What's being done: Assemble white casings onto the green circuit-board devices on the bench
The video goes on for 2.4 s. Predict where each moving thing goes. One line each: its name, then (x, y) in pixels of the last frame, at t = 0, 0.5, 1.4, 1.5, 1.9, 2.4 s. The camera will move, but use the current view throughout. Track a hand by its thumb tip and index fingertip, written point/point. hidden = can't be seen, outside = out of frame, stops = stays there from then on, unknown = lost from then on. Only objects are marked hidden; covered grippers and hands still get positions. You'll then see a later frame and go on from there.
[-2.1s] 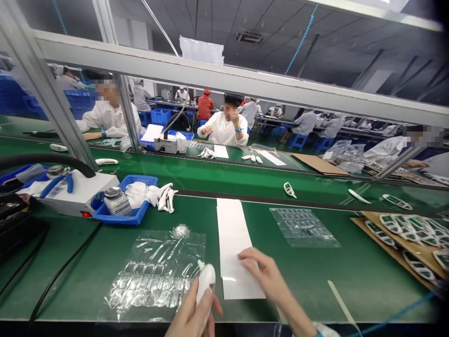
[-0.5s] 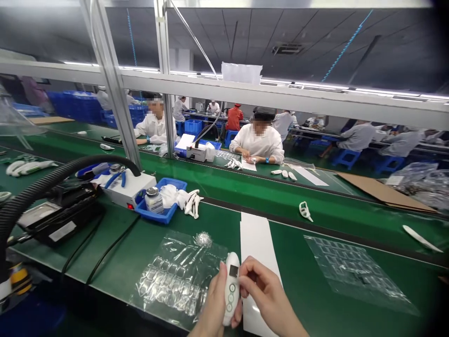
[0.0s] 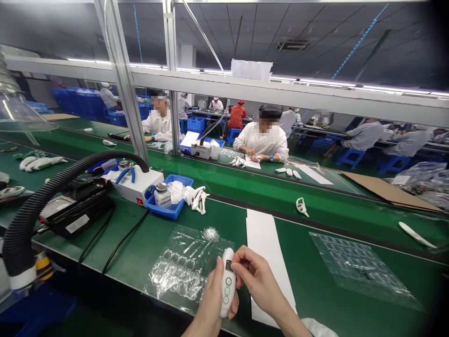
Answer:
white assembled thermometer: (227, 283) (224, 283) (226, 255) (234, 209) (241, 173) (241, 173)
thermometer body with green circuit board: (302, 207) (302, 207) (302, 207) (302, 207) (271, 190) (219, 243)
left hand: (221, 254)/(239, 284) (218, 256)/(236, 284) (212, 247)/(216, 244) (202, 232)/(206, 229) unknown
right hand: (231, 262)/(235, 270) (228, 260)/(231, 270) (230, 233)/(228, 236) (240, 201)/(238, 204) (263, 193)/(268, 189) (235, 242)/(226, 239)

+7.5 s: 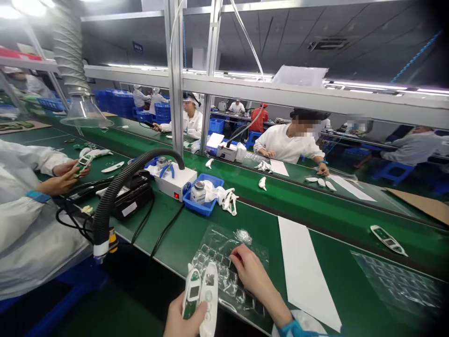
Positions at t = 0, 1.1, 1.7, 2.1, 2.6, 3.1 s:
thermometer body with green circuit board: hidden (196, 285) (173, 288) (70, 313) (85, 302) (83, 330)
white front casing: hidden (213, 294) (191, 292) (98, 292) (105, 287) (130, 312)
small clear display window: hidden (215, 273) (192, 271) (93, 282) (102, 276) (127, 293)
right hand: (232, 255)/(231, 262) (219, 269)/(224, 279) (189, 283)/(190, 283) (103, 274)/(101, 295) (110, 266)/(102, 292) (137, 289)/(118, 323)

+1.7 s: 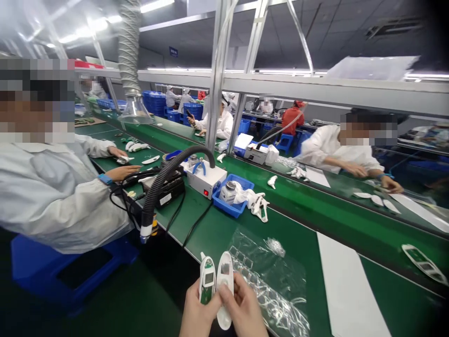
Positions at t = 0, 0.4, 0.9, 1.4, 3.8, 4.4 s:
thermometer body with green circuit board: (207, 281) (123, 278) (132, 272) (133, 295) (301, 295) (327, 283)
white front casing: (225, 289) (143, 266) (148, 264) (168, 291) (307, 300) (331, 285)
small clear display window: (225, 269) (140, 257) (145, 253) (166, 273) hidden hidden
left hand: (228, 287)/(222, 287) (115, 265)/(134, 273) (125, 258)/(141, 267) (126, 281)/(146, 284) (315, 289)/(312, 296) (343, 284)/(335, 289)
right hand: (223, 279)/(223, 280) (148, 251)/(144, 269) (152, 247)/(144, 267) (175, 273)/(158, 298) (377, 314)/(371, 322) (354, 321)/(355, 330)

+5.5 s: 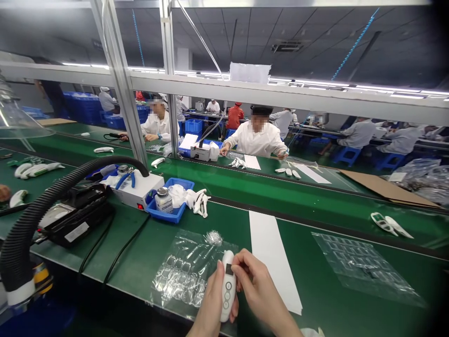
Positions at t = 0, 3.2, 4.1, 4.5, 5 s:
thermometer body with green circuit board: (227, 286) (143, 183) stops
white front casing: (228, 286) (143, 183) stops
thermometer body with green circuit board: (384, 224) (259, 234) (215, 280) (177, 320) (163, 305)
white front casing: (398, 227) (249, 217) outside (194, 324) (184, 301)
left hand: (221, 259)/(238, 287) (234, 266)/(232, 245) unknown
right hand: (235, 263)/(236, 276) (265, 239)/(258, 232) (215, 304)/(220, 309) (208, 288)/(210, 292) (205, 301)/(207, 311)

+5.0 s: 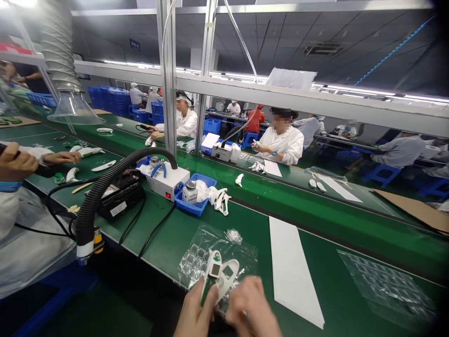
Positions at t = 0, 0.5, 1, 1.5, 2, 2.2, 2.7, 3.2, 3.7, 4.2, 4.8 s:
thermometer body with green circuit board: (211, 278) (198, 280) (189, 302) (170, 292) (177, 282) (185, 282) (189, 284) (174, 291) (49, 317) (60, 311) (82, 293)
white front casing: (226, 280) (211, 280) (224, 306) (188, 294) (191, 289) (200, 291) (203, 291) (190, 296) (73, 295) (80, 292) (109, 289)
small clear display window: hidden hidden hidden (210, 257) (213, 256) (205, 268) (206, 272) (193, 273) (68, 286) (76, 281) (104, 276)
left hand: (217, 292)/(218, 289) (206, 284)/(211, 298) (205, 306)/(205, 301) (190, 289)/(185, 299) (188, 287)/(189, 286) (195, 289)/(198, 285) (200, 289)/(201, 285) (190, 294)/(187, 297) (39, 303)/(71, 299) (49, 293)/(79, 298) (70, 275)/(95, 283)
right hand: (233, 288)/(235, 298) (224, 247)/(223, 253) (231, 273)/(227, 282) (212, 252)/(212, 258) (216, 253)/(216, 262) (210, 264)/(212, 275) (209, 267)/(212, 273) (190, 278)/(195, 274) (83, 268)/(76, 296) (86, 268)/(81, 296) (114, 268)/(105, 291)

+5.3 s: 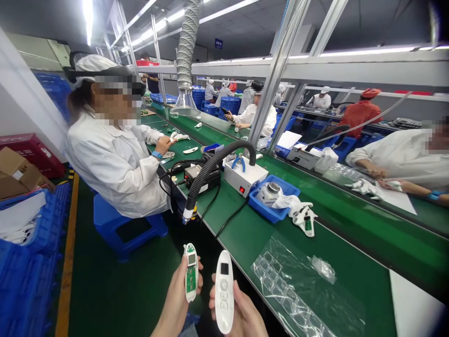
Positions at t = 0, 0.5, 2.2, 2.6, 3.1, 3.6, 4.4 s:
thermometer body with green circuit board: (191, 272) (200, 276) hidden outside outside outside outside
white front casing: (224, 291) (236, 298) hidden outside outside outside outside
small clear display window: (224, 269) (237, 275) hidden hidden outside outside outside
left hand: (187, 257)/(201, 262) (199, 258)/(207, 256) unknown
right hand: (236, 279)/(216, 279) (248, 288)/(225, 286) outside outside outside outside outside

